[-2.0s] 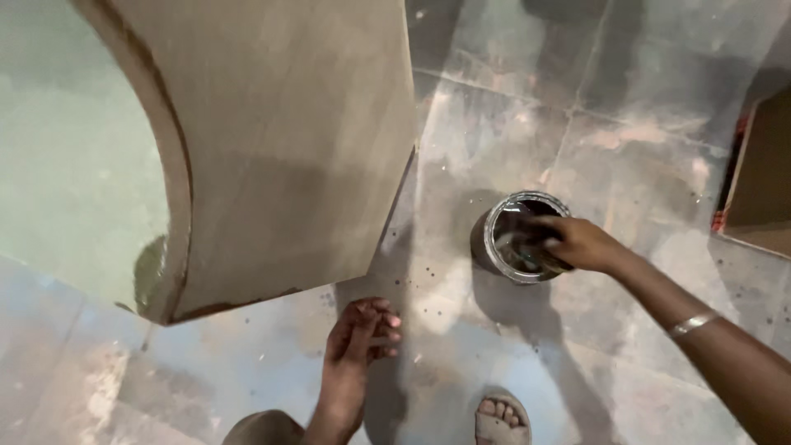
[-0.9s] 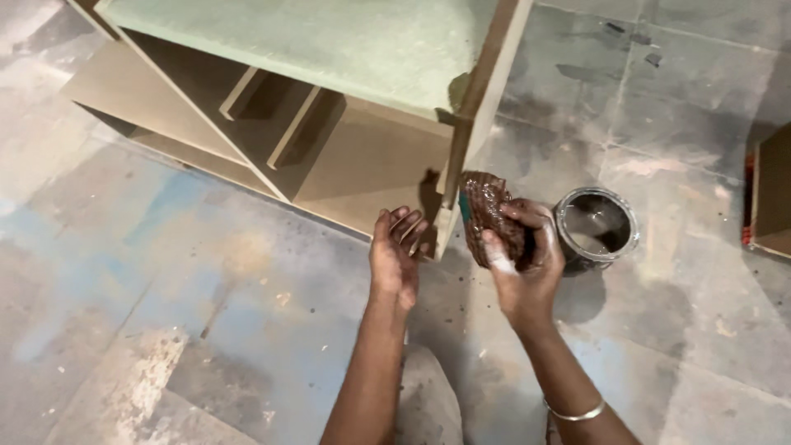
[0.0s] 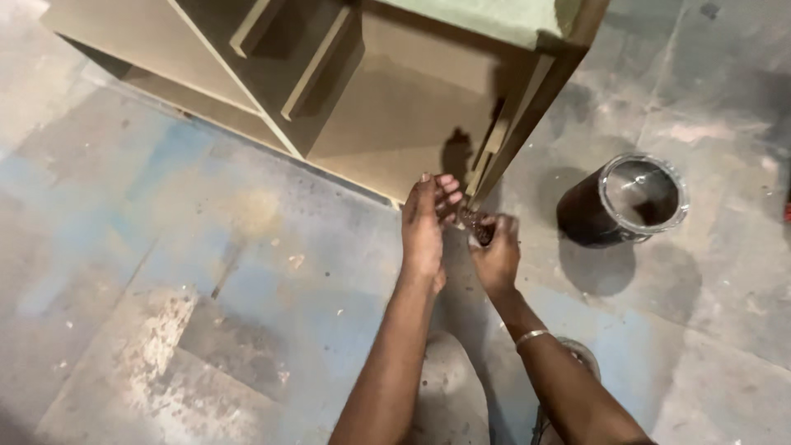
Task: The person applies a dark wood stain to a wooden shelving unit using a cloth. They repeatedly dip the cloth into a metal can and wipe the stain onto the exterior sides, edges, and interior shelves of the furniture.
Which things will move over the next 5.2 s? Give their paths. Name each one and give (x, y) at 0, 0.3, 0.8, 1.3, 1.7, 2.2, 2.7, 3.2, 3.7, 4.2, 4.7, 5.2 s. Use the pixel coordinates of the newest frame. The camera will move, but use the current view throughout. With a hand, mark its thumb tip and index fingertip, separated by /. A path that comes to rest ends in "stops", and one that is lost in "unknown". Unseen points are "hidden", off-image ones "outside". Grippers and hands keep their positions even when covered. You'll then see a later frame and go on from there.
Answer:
stain-soaked brown cloth: (477, 225) (499, 228) (475, 250) (475, 249) (460, 261) (483, 247) (598, 157) (550, 155) outside (726, 4) outside outside
left hand: (427, 182)/(448, 184) (433, 185)/(452, 186) (452, 184)/(470, 184) (451, 189)/(467, 187) (461, 189)/(472, 189) (451, 195)/(463, 194) (446, 180)/(456, 179) (448, 180)/(458, 179) (487, 194)/(501, 207) (595, 205)/(590, 182) (630, 189)/(621, 189) (715, 141)/(705, 143)
right hand: (470, 232)/(488, 223) (490, 228)/(505, 223) (465, 251)/(482, 245) (470, 248)/(485, 246) (457, 249)/(473, 251) (474, 245)/(494, 241) (610, 125)/(665, 105) (532, 177)/(578, 117) outside outside outside outside

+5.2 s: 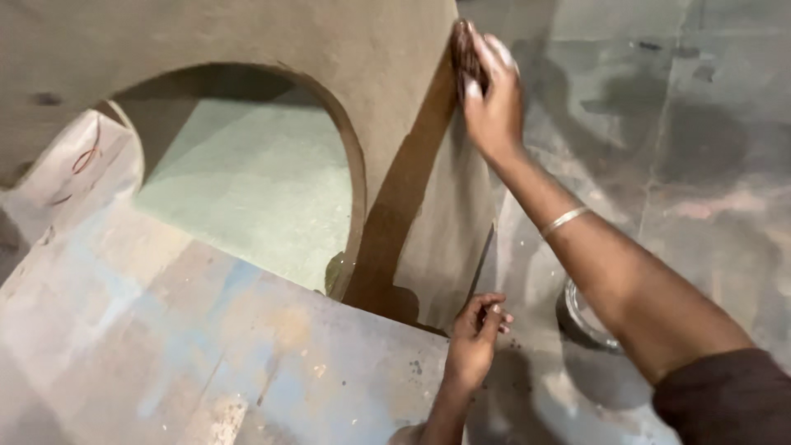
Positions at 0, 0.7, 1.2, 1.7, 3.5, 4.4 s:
stain-soaked brown cloth: (466, 59) (558, 86) (601, 277) (678, 323) outside outside
left hand: (495, 307)/(502, 302) (520, 255)/(530, 248) (553, 240)/(558, 233) (568, 247)/(577, 240) (498, 189)/(512, 187) (490, 192)/(509, 190)
right hand: (472, 76)/(469, 18) (573, 69)/(561, 67) (601, 285)/(597, 281) (694, 313)/(669, 306) outside outside

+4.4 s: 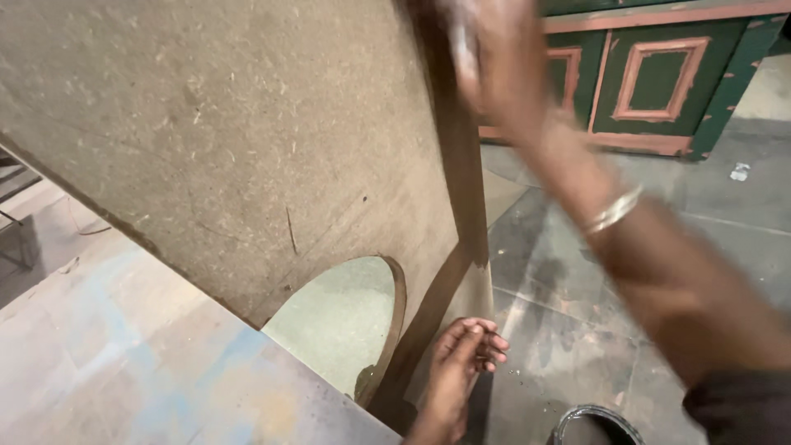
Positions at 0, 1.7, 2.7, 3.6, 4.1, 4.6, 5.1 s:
stain-soaked brown cloth: (433, 25) hidden (540, 416) (620, 424) (411, 243) (400, 255) (248, 32)
left hand: (476, 325)/(492, 327) (424, 351)/(446, 354) (499, 409)/(516, 414) (495, 404)/(511, 404) (410, 420)/(431, 417) (384, 410)/(428, 419) (394, 383)/(433, 393)

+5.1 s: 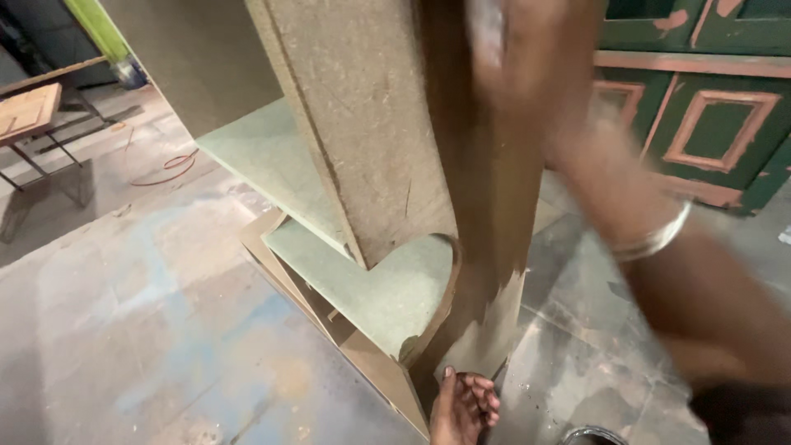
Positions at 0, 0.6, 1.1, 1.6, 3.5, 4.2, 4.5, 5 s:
stain-soaked brown cloth: (476, 31) (363, 73) (382, 233) (349, 23) (540, 174) (627, 423) (585, 423) outside
left hand: (445, 373)/(481, 389) (465, 379)/(501, 397) (465, 369)/(494, 386) (466, 384)/(487, 398) (494, 387)/(508, 398) (544, 417)/(517, 401) (568, 433)/(541, 398) (575, 430)/(550, 387)
right hand: (469, 68)/(426, 22) (419, 130)/(387, 110) (367, 265)/(354, 262) (406, 76)/(356, 44) (542, 199)/(544, 163) (628, 409)/(611, 400) (591, 430)/(582, 408) outside/(633, 442)

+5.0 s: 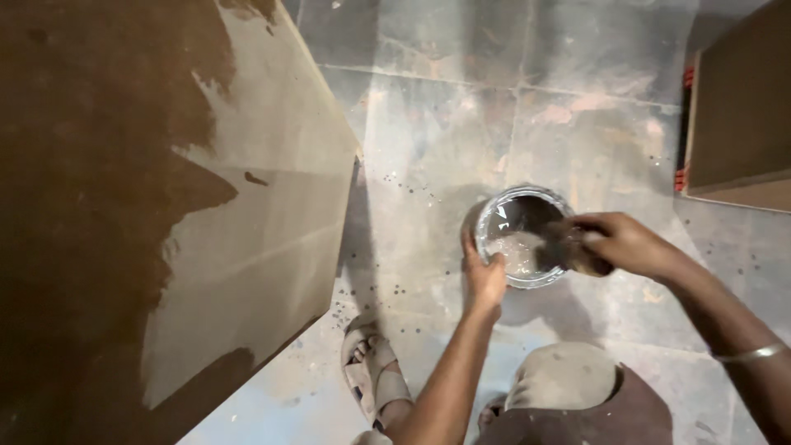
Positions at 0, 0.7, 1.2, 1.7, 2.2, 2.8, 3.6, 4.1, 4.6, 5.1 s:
stain-soaked brown cloth: (571, 247) (424, 168) (385, 122) (325, 40) (394, 163) (392, 172) (400, 176) (375, 270) (382, 260) (400, 129)
left hand: (500, 257)/(465, 222) (444, 263)/(437, 253) (411, 278)/(416, 269) (409, 280)/(414, 266) (400, 285)/(404, 283) (404, 283)/(409, 278) (371, 325)/(383, 315) (353, 316)/(359, 307) (356, 315)/(365, 307) (355, 324)/(366, 317)
right hand: (589, 238)/(565, 227) (424, 178)/(418, 150) (405, 150)/(390, 107) (363, 110)/(362, 55) (399, 171)/(397, 146) (400, 172)/(392, 166) (401, 188)/(401, 167) (370, 261)/(373, 238) (379, 262)/(380, 244) (400, 137)/(400, 118)

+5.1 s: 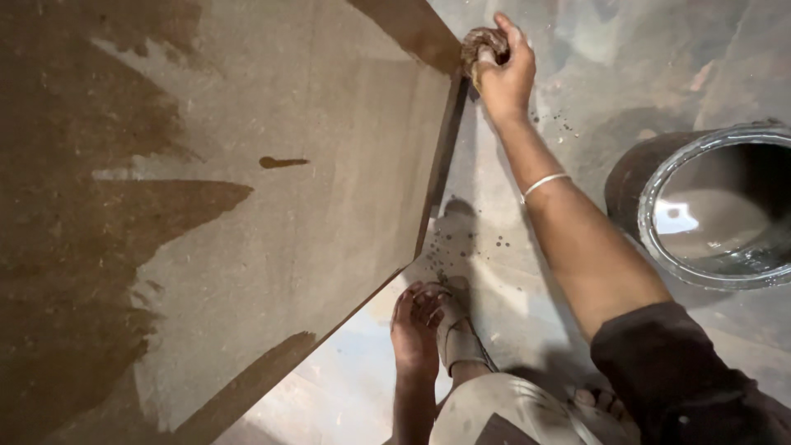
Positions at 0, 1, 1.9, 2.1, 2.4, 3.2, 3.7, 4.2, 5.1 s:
stain-soaked brown cloth: (483, 52) (202, 429) outside (330, 306) (422, 242) (674, 238) (742, 303) (314, 244) outside
left hand: (405, 294)/(418, 286) (273, 389)/(289, 366) (288, 396)/(309, 378) (303, 377)/(322, 360) (345, 334)/(361, 318) (420, 309)/(437, 289) (393, 340)/(406, 317) (364, 412)/(374, 394) outside
right hand: (482, 64)/(484, 35) outside outside (321, 351)/(313, 315) (425, 255)/(425, 218) (699, 252)/(673, 202) outside/(754, 265) (332, 272)/(323, 225) (189, 421)/(140, 425)

